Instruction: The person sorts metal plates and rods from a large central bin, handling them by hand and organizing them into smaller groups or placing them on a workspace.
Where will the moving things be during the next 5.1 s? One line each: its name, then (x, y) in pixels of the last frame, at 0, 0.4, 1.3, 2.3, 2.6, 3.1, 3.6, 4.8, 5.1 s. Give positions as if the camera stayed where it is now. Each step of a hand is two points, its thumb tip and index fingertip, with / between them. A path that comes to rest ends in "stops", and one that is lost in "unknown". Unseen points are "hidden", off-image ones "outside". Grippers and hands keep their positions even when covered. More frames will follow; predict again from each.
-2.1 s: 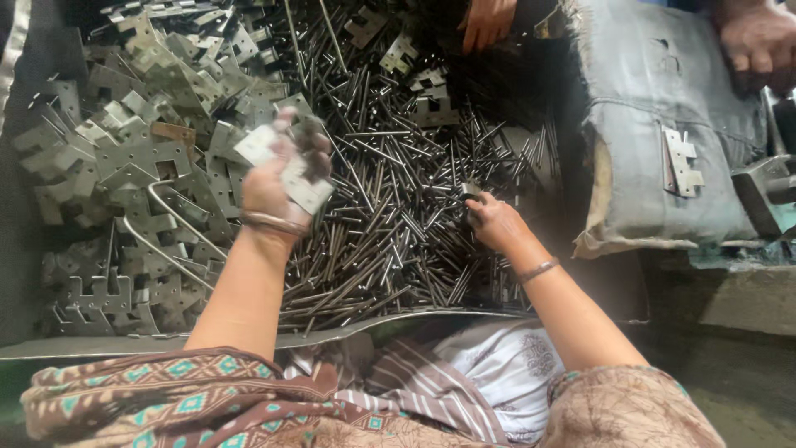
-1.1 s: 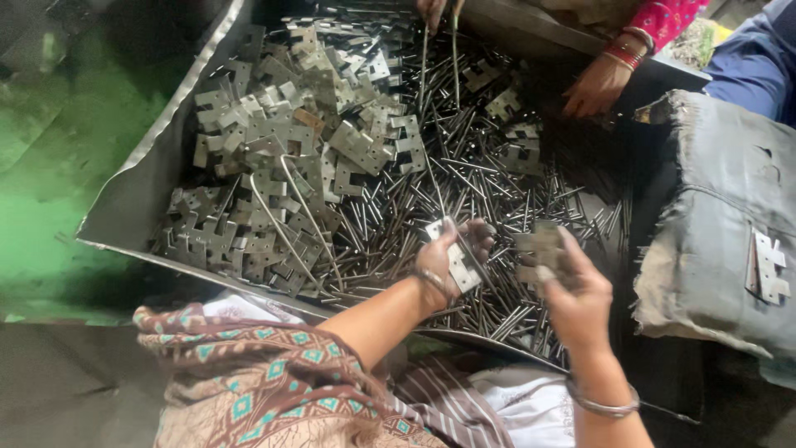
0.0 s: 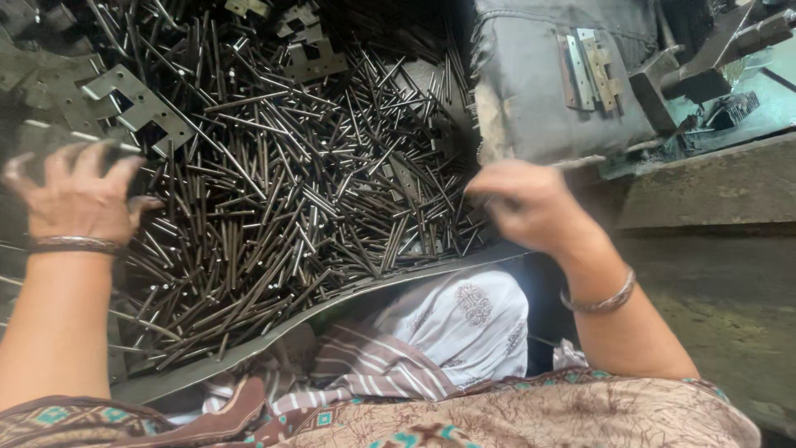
notched steel hinge leaf: (75, 147) (72, 150) (151, 256) (257, 240) (662, 22) (650, 87) stops
notched steel hinge leaf: hidden hidden hidden (262, 240) (677, 28) (664, 87) stops
notched steel hinge leaf: hidden hidden hidden hidden (108, 179) (93, 193) (149, 254) (219, 314) (354, 180)
notched steel hinge leaf: hidden hidden hidden hidden hidden hidden (407, 180) (232, 319) (375, 181)
left hand: (152, 204)/(131, 172) (89, 176)/(80, 151) (116, 198)/(141, 157) (286, 241)/(256, 200) (171, 196)/(108, 165) (154, 210)/(85, 176) (169, 225)/(134, 206) (238, 210)/(284, 202) (185, 182)/(93, 140)
right hand: (506, 190)/(487, 181) (494, 234)/(478, 196) (452, 174)/(443, 154) (328, 226)/(314, 182) (653, 58)/(689, 1) (541, 106)/(528, 92) (420, 198)/(407, 150) (305, 283)/(251, 243) (419, 176)/(390, 129)

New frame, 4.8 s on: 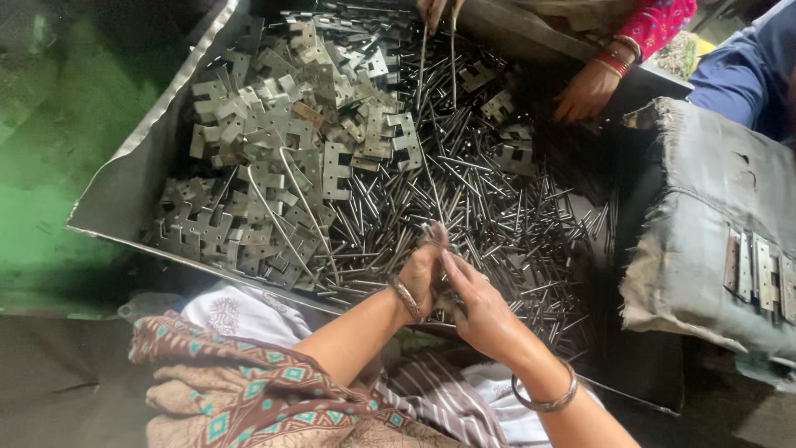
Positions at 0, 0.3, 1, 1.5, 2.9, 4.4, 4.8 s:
notched steel hinge leaf: (438, 268) (548, 237) (733, 209) stops
notched steel hinge leaf: (445, 274) (560, 244) (748, 215) stops
notched steel hinge leaf: hidden hidden (388, 211) (348, 229) (369, 255) (455, 243) (465, 234)
notched steel hinge leaf: hidden hidden hidden hidden (502, 282) (469, 243) (478, 234)
left hand: (438, 227)/(456, 240) (401, 198)/(376, 153) (382, 220)/(389, 201) (364, 221)/(372, 199) (385, 242)/(389, 238) (288, 128)/(298, 123) (355, 213)/(355, 200)
right hand: (455, 295)/(446, 247) (573, 267)/(562, 229) (629, 264)/(621, 241) (553, 288)/(567, 277) (494, 297)/(495, 270) (478, 249)/(466, 227) (483, 240)/(479, 217)

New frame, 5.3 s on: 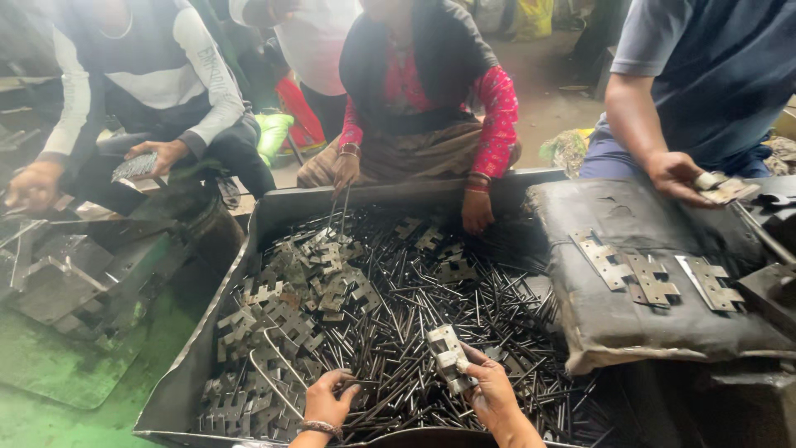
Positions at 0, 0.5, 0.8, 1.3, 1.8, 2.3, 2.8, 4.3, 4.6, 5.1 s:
notched steel hinge leaf: (445, 360) (445, 352) (516, 303) (631, 271) (679, 291) (679, 291) (679, 291) hidden hidden hidden
notched steel hinge leaf: (456, 356) (457, 352) (529, 302) (639, 268) (693, 290) (693, 290) (693, 290) hidden hidden hidden
notched steel hinge leaf: hidden (317, 374) (287, 367) (364, 417) (362, 420) (364, 424) (367, 424) (441, 357) (555, 328) (587, 293)
notched steel hinge leaf: hidden hidden hidden hidden hidden (505, 366) (474, 384) (452, 359) (571, 330) (602, 292)
left hand: (356, 388)/(351, 377) (296, 362)/(305, 362) (275, 347)/(291, 329) (373, 423)/(366, 409) (354, 441)/(360, 425) outside/(362, 430) (359, 434)/(360, 426) (311, 337)/(309, 334) (315, 340)/(324, 335) (348, 342)/(339, 340)
right hand: (460, 364)/(455, 341) (459, 358)/(454, 333) (529, 316)/(531, 293) (631, 273)/(635, 267) (511, 378)/(503, 353) (514, 381)/(502, 358) (482, 392)/(474, 385) (478, 379)/(462, 356) (581, 355)/(582, 328) (557, 322)/(552, 295)

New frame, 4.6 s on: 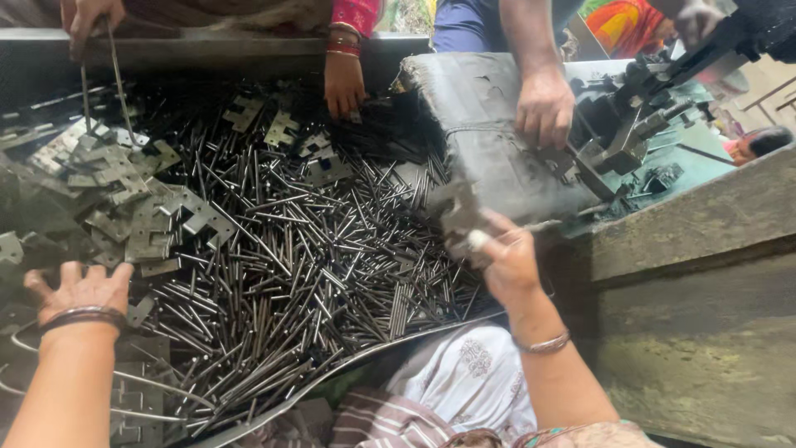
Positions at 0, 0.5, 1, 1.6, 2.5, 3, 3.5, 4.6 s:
notched steel hinge leaf: (455, 217) (477, 177) (477, 177) hidden hidden hidden hidden hidden
notched steel hinge leaf: (468, 217) (488, 175) (488, 175) hidden hidden hidden hidden hidden
notched steel hinge leaf: hidden (188, 320) (188, 342) (225, 377) (271, 352) (483, 161) (478, 173) hidden
notched steel hinge leaf: hidden hidden (395, 264) (376, 272) (277, 346) (489, 162) (484, 171) hidden
left hand: (105, 291)/(118, 279) (187, 287)/(166, 286) (189, 356)/(192, 331) (212, 403)/(215, 383) (255, 318)/(283, 308) (72, 348)/(78, 347) (51, 334)/(59, 344) (173, 369)/(161, 348)
right hand: (474, 238)/(469, 211) (441, 208)/(438, 181) (398, 279)/(400, 253) (390, 270)/(381, 248) (297, 353)/(250, 313) (492, 187)/(492, 148) (398, 287)/(380, 266) (383, 301)/(376, 285)

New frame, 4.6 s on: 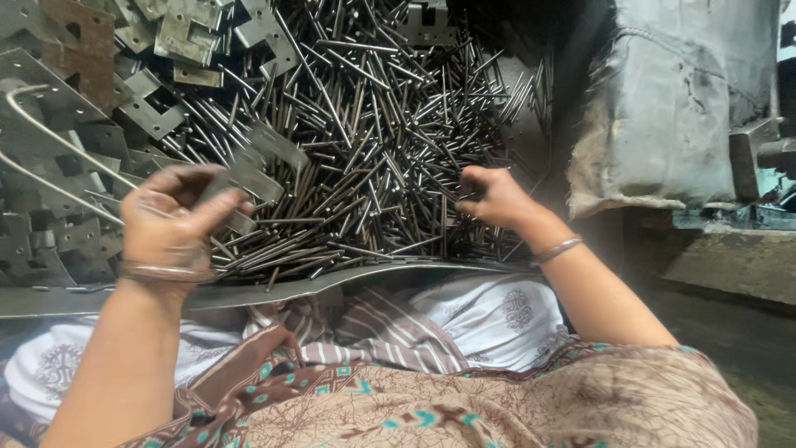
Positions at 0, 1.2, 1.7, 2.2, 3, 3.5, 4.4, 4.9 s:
notched steel hinge leaf: (252, 174) (399, 176) (415, 189) (426, 191) (356, 238) (349, 224) (679, 111) (679, 111)
notched steel hinge leaf: (470, 190) (519, 164) (540, 163) (532, 172) (384, 224) (364, 222) (692, 112) (692, 112)
left hand: (236, 203)/(227, 174) (386, 224)/(395, 213) (407, 226)/(420, 209) (416, 227)/(416, 219) (347, 189)/(380, 184) (370, 195)/(377, 181) (110, 224)/(76, 180) (213, 249)/(179, 200)
right hand: (459, 207)/(458, 187) (525, 195)/(521, 160) (552, 190)/(549, 160) (546, 187)/(538, 154) (405, 245)/(387, 233) (393, 213)/(383, 171) (486, 197)/(486, 183) (485, 240)/(467, 214)

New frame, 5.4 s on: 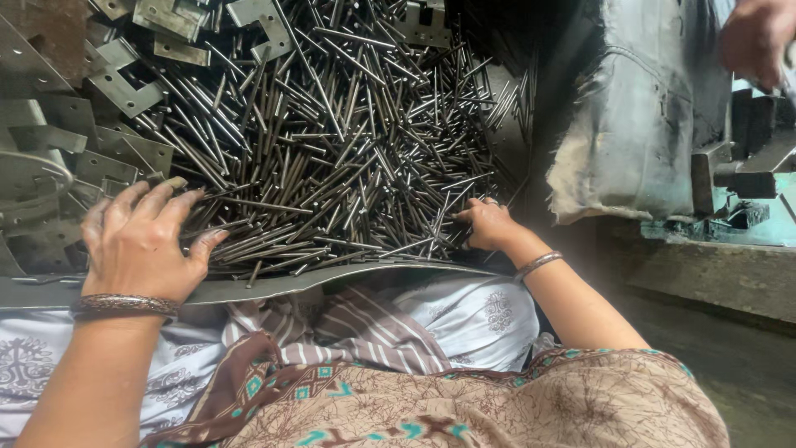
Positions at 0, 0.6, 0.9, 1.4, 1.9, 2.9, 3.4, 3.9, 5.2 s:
notched steel hinge leaf: hidden hidden (458, 226) (382, 103) stops
notched steel hinge leaf: hidden hidden hidden hidden (442, 226) (415, 238) (404, 245) (384, 233) (392, 124)
left hand: (220, 235)/(197, 192) (222, 241)/(201, 198) (223, 242)/(200, 201) (163, 272)/(153, 257) (105, 306)/(113, 305) (199, 254)/(190, 241) (201, 243)/(196, 236) (211, 234)/(204, 234) (205, 235)/(197, 230)
right hand: (470, 249)/(457, 216) (473, 255)/(462, 234) (485, 225)/(473, 210) (465, 228)/(460, 214) (460, 239)/(457, 223) (449, 237)/(427, 230) (432, 241)/(406, 236) (400, 235)/(390, 224) (429, 124)/(405, 103)

